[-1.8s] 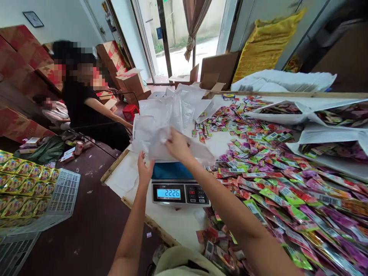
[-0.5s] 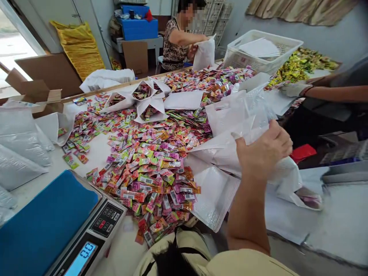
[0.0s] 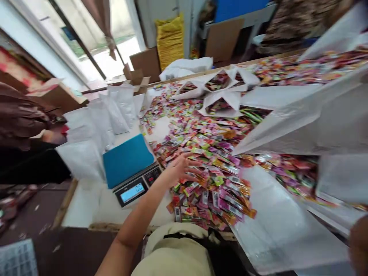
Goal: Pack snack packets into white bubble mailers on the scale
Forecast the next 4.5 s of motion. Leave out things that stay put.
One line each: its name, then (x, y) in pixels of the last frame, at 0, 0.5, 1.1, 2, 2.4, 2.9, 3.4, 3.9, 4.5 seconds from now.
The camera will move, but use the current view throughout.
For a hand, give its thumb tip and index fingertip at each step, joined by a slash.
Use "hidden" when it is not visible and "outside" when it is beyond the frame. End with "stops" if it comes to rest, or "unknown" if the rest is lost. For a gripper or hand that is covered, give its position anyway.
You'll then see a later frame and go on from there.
white bubble mailer: (207, 152) (119, 141) (127, 154) (130, 156) stops
left hand: (180, 155)/(191, 152) (96, 159)/(101, 160) (88, 175)/(80, 173) (102, 169)/(102, 165) (99, 171)/(97, 168) (95, 178)/(87, 174) (91, 180)/(83, 176) (87, 183)/(80, 179) (92, 183)/(86, 180)

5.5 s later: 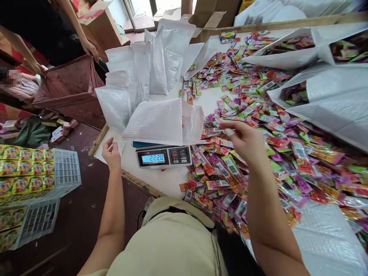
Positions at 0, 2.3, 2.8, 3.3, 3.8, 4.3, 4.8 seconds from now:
white bubble mailer: hidden outside (317, 50) (140, 119) (164, 97) (160, 105) (168, 116)
left hand: (115, 141)/(113, 138) (160, 125)/(152, 112) (219, 144)/(212, 120) (127, 132)/(127, 134) (145, 120)/(142, 115) (133, 108)/(130, 108) (135, 113)/(132, 118)
right hand: (223, 132)/(215, 126) outside unknown

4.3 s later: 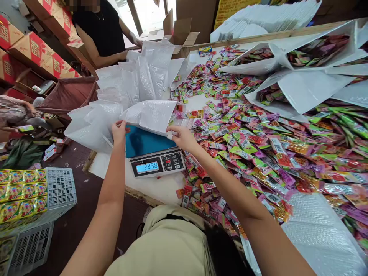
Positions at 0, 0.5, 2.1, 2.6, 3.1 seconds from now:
white bubble mailer: (149, 117) (157, 126) (144, 133) stops
heap of colorful snack packets: (216, 180) (216, 180) (241, 161) (303, 129) (273, 122)
left hand: (125, 121)/(122, 121) (127, 125)/(125, 130) (198, 182)/(201, 166) (190, 184)/(193, 173) (135, 182)/(136, 182)
right hand: (170, 136)/(164, 133) (180, 151)/(173, 155) (209, 162)/(209, 149) (263, 145)/(271, 137) (247, 141)/(255, 145)

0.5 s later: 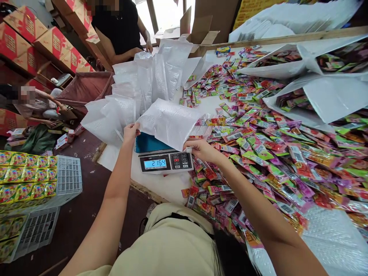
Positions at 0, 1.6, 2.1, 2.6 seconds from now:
white bubble mailer: (170, 123) (156, 129) stops
heap of colorful snack packets: (224, 184) (253, 167) (328, 139) (294, 129)
left hand: (139, 120)/(136, 125) (205, 183)/(210, 168) (197, 184)/(201, 174) (143, 177)/(143, 176)
right hand: (191, 150)/(183, 153) (219, 164)/(219, 151) (280, 152)/(290, 144) (263, 147)/(272, 151)

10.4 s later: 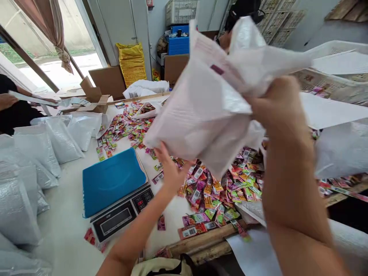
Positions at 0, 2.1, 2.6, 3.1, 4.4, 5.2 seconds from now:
bunch of filled white mailers: (201, 111) (160, 121) (158, 120) (151, 130) stops
pair of filled white mailers: hidden (220, 105) (210, 103) (167, 86) (176, 118) (166, 146)
heap of colorful snack packets: (221, 184) (221, 184) (221, 184) (221, 184) (221, 184) (230, 140)
left hand: (196, 165)/(163, 142) (165, 136)/(145, 118) (160, 137)/(144, 122) (200, 105)/(176, 80) (161, 117)/(154, 114) (152, 133)/(144, 132)

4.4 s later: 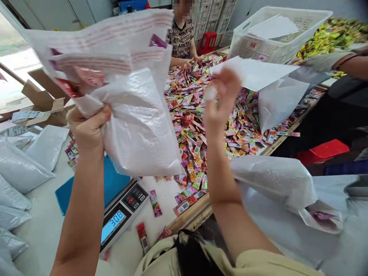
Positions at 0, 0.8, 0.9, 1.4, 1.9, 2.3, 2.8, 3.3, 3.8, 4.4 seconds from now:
bunch of filled white mailers: (122, 128) (122, 128) (122, 128) (122, 128) (122, 128) (122, 128) (122, 128) (122, 128) (122, 128) (133, 121)
pair of filled white mailers: (129, 107) (136, 140) (138, 141) (177, 134) (178, 131) stops
white bubble mailer: hidden hidden hidden hidden (132, 118) (134, 124) hidden (83, 187) (99, 186) (97, 188)
heap of colorful snack packets: (193, 142) (196, 116) (197, 114) (202, 126) stops
left hand: (113, 111)/(104, 109) (116, 131)/(107, 131) (119, 133)/(111, 132) (166, 121)/(163, 120) (158, 154)/(157, 144) (133, 224)/(137, 216) (62, 203)/(103, 184) (45, 201)/(48, 197) (50, 204)/(51, 202) (13, 252)/(16, 248)

